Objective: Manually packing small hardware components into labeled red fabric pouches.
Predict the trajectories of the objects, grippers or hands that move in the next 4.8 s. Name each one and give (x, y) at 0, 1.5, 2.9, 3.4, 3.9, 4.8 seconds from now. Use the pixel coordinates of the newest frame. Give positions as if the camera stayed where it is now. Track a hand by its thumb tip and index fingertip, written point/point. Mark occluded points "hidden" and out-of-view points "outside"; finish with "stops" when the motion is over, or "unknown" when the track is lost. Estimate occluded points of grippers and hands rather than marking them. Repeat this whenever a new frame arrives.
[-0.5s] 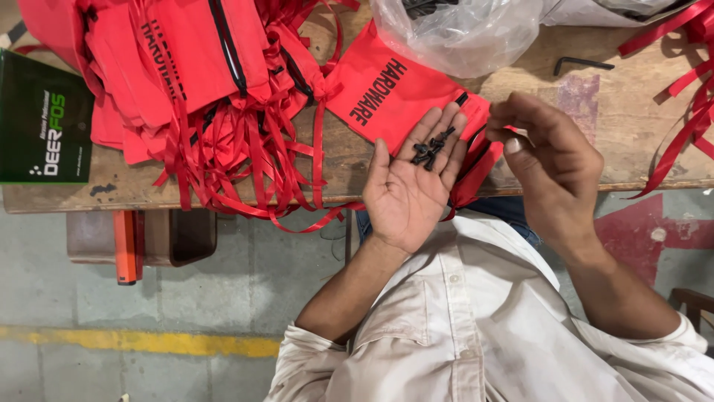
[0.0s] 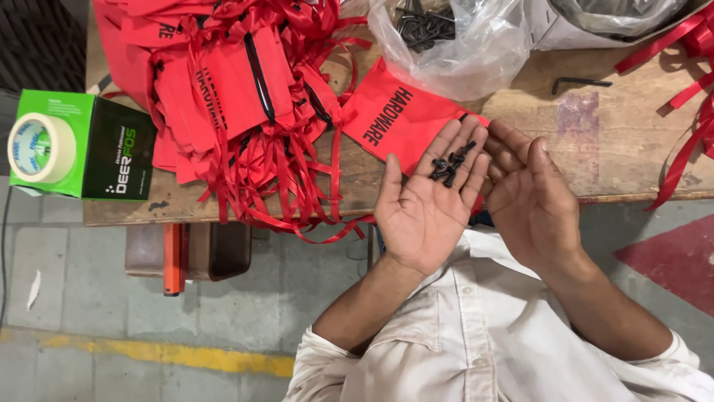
bunch of small black screws: (451, 164) (464, 164) (490, 154) (481, 152) (472, 149) (440, 133)
red HARDWARE zip pouch: (406, 121) (406, 121) (406, 121) (396, 108) (398, 107) (395, 100)
left hand: (389, 151)/(455, 120) (404, 151)/(474, 122) (431, 147)/(422, 128) (422, 142)/(414, 135) (417, 134)/(406, 131) (410, 122)/(403, 118)
right hand: (544, 142)/(493, 121) (548, 139)/(486, 136) (566, 119)/(467, 117) unknown

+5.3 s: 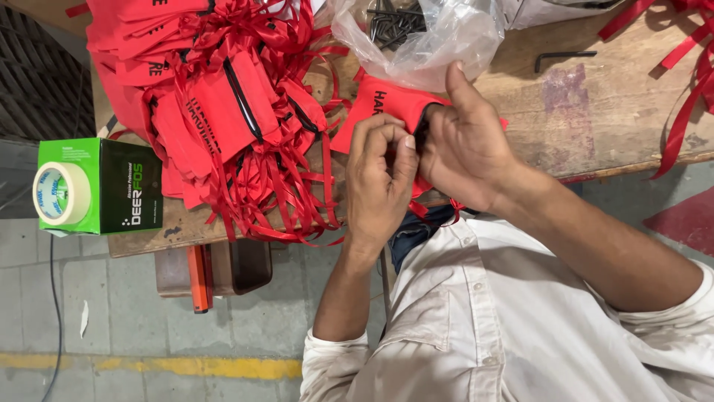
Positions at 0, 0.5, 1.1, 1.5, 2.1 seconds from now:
red HARDWARE zip pouch: (390, 114) (399, 113) (407, 128) (403, 134) (401, 129)
left hand: (410, 138)/(403, 135) (375, 137)/(371, 138) (412, 189)/(406, 173) (423, 193)/(409, 173) (421, 193)/(406, 176)
right hand: (464, 60)/(383, 97) (438, 90)/(372, 116) (439, 197)/(417, 176) (435, 191)/(429, 176) (450, 171)/(447, 107)

